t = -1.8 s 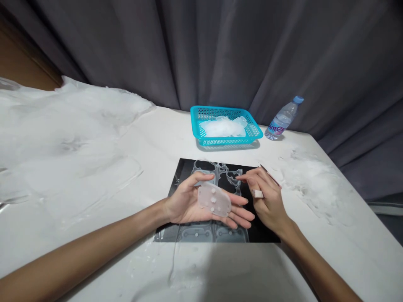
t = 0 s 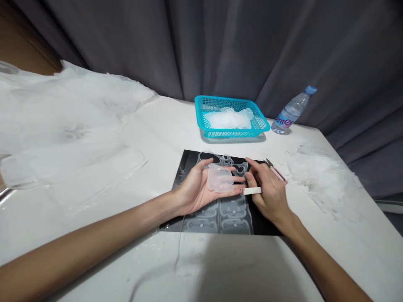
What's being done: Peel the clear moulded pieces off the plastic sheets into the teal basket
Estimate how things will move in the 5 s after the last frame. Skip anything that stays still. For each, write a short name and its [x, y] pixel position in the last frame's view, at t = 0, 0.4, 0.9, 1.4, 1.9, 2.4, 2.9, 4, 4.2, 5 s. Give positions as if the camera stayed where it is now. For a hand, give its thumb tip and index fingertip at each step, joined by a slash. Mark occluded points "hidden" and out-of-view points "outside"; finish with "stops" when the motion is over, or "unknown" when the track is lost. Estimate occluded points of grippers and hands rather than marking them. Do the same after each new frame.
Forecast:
white-handled craft knife: [253, 191] [256, 192] [255, 188] [254, 178] [273, 185] [234, 198] [232, 197] [226, 203] [225, 202] [259, 201]
clear moulded square piece: [205, 175] [205, 175] [205, 175] [205, 175] [205, 175] [205, 175] [205, 175] [205, 175] [205, 175] [202, 187]
left hand: [216, 160]/[235, 169] [217, 161]/[242, 173] [216, 159]/[245, 172] [221, 152]/[244, 169] [220, 138]/[222, 137] [203, 201]/[212, 179] [205, 204]/[211, 181] [202, 195]/[213, 169] [202, 196]/[210, 162] [207, 176]/[208, 182]
right hand: [248, 176]/[244, 161] [253, 174]/[248, 160] [254, 172]/[248, 162] [254, 168]/[248, 168] [265, 167]/[251, 169] [213, 192]/[211, 190] [211, 194]/[208, 195] [208, 195]/[203, 188] [208, 197]/[197, 188] [219, 185]/[205, 189]

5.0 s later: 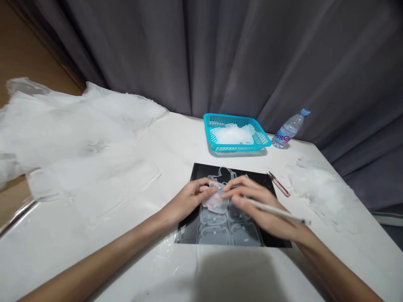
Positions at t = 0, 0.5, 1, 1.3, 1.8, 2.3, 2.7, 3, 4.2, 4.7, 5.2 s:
white-handled craft knife: [272, 210] [233, 198] [247, 195] [252, 220] [263, 226] [266, 208] [261, 205] [252, 224] [243, 136] [279, 215] [275, 220]
clear moulded square piece: [215, 197] [216, 203] [213, 200] [215, 202] [219, 205] [219, 204] [218, 202] [219, 201] hidden hidden hidden
clear moulded plastic sheet: [227, 211] [228, 211] [227, 208] [225, 200] stops
left hand: [221, 187]/[220, 193] [218, 196]/[217, 203] [212, 186]/[210, 196] [216, 189]/[221, 193] [221, 199]/[225, 198] [214, 185]/[229, 192] [204, 174]/[229, 190] [203, 174]/[227, 188] [224, 234]/[236, 205] [236, 218]/[240, 198] [237, 221]/[242, 198]
right hand: [235, 196]/[222, 200] [216, 183]/[218, 190] [234, 177]/[230, 176] [230, 200]/[230, 201] [234, 203]/[232, 203] [247, 188]/[237, 191] [247, 185]/[238, 188] [230, 213]/[231, 183] [245, 125]/[239, 125] [251, 207]/[250, 209] [251, 216]/[248, 217]

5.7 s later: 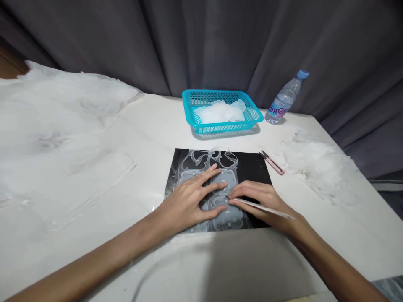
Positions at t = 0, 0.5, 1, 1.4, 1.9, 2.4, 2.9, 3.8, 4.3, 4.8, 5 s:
white-handled craft knife: [261, 207] [258, 210] [262, 208] [256, 213] [259, 214] [250, 218] [288, 177] [222, 184] [240, 198] [234, 198] [246, 195]
clear moulded square piece: [224, 182] [224, 182] [224, 182] [224, 182] [224, 182] [224, 182] [228, 163] [216, 187] [210, 200] [206, 201] [206, 200]
left hand: [223, 207]/[226, 185] [223, 207]/[225, 185] [225, 205]/[226, 184] [225, 204]/[225, 184] [225, 208]/[226, 184] [228, 210]/[223, 172] [210, 182]/[212, 174] [217, 208]/[219, 212] [214, 187]/[207, 188] [194, 163]/[228, 190] [191, 161]/[229, 187]
right hand: [234, 205]/[231, 204] [233, 203]/[228, 204] [238, 205]/[231, 204] [232, 205]/[227, 204] [235, 206]/[229, 206] [230, 203]/[219, 193] [246, 162]/[236, 163] [221, 174]/[221, 179] [224, 183]/[222, 183] [217, 185]/[215, 187] [233, 173]/[225, 174]

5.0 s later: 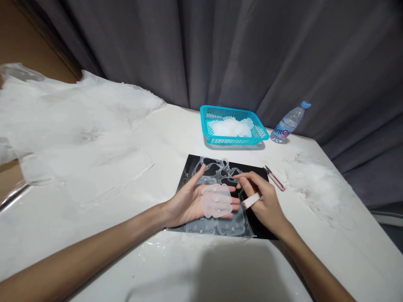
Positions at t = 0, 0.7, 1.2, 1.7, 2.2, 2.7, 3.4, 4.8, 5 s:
white-handled craft knife: [251, 201] [238, 210] [243, 208] [248, 128] [232, 214] [229, 216] [235, 219] [245, 182] [245, 212]
clear moulded square piece: [217, 200] [217, 206] [218, 203] [230, 127] hidden hidden hidden hidden hidden
clear moulded square piece: [208, 181] [208, 181] [208, 181] [208, 181] [208, 181] [208, 181] [208, 181] [206, 170] [190, 183]
clear moulded plastic sheet: [219, 195] [219, 195] [219, 195] [219, 195] [219, 195] [219, 195] [219, 195] [212, 198] [207, 197]
left hand: [206, 165]/[236, 192] [207, 164]/[236, 197] [206, 164]/[237, 197] [213, 171]/[222, 181] [201, 220]/[208, 196] [201, 219]/[208, 192] [203, 217]/[207, 193] [201, 204]/[201, 175] [196, 184]/[193, 199]
right hand: [241, 180]/[234, 180] [228, 195]/[223, 191] [229, 192]/[227, 193] [247, 122]/[244, 127] [209, 207]/[209, 205] [207, 209]/[205, 211] [214, 211]/[209, 212] [226, 166]/[222, 167] [214, 194]/[206, 193]

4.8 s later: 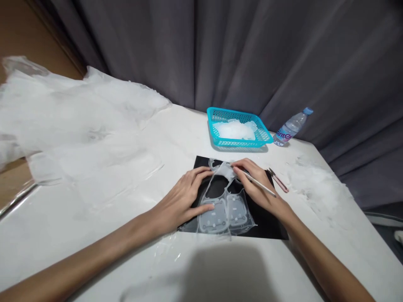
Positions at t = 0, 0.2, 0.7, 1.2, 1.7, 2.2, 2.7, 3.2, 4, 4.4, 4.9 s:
white-handled craft knife: [257, 183] [261, 211] [231, 208] [217, 178] [235, 194] [234, 183] [236, 191] [233, 181] [237, 195] [236, 198] [239, 196]
clear moulded square piece: [225, 171] [214, 184] [212, 202] [217, 204] [210, 200] [216, 195] [211, 193] [210, 189] [211, 197] [213, 197] [215, 196]
left hand: [215, 204]/[213, 176] [211, 184]/[206, 199] [218, 192]/[214, 204] [212, 203]/[217, 208] [217, 193]/[206, 203] [214, 199]/[216, 205] [221, 188]/[213, 188] [213, 189]/[208, 190] [221, 186]/[222, 192] [213, 174]/[226, 193] [220, 187]/[225, 192]
right hand: [238, 167]/[234, 168] [229, 194]/[222, 193] [221, 186]/[217, 186] [218, 174]/[218, 178] [217, 187]/[219, 193] [233, 175]/[232, 179] [231, 191]/[226, 192] [238, 180]/[234, 181] [226, 191]/[223, 189] [225, 193]/[225, 195] [227, 190]/[227, 194]

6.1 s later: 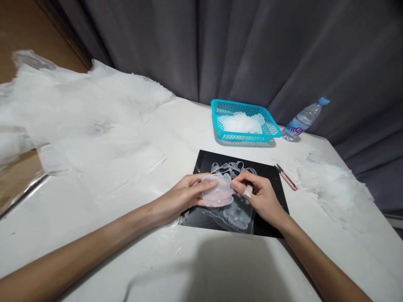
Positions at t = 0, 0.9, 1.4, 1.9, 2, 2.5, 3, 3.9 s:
white-handled craft knife: [248, 191] [246, 191] [248, 189] [251, 188] [250, 188] [249, 187] [251, 187] [242, 184]
left hand: [220, 182]/[228, 185] [216, 175]/[229, 186] [207, 163]/[230, 185] [205, 161]/[229, 183] [206, 161]/[229, 183] [222, 189]/[231, 182] [221, 188]/[229, 181] [224, 198]/[218, 178]
right hand: [232, 183]/[233, 191] [232, 182]/[232, 187] [234, 179]/[232, 183] [234, 181]/[235, 181] [234, 181]/[235, 181] [232, 180]/[231, 177] [233, 179]/[231, 176] [245, 186]/[244, 181]

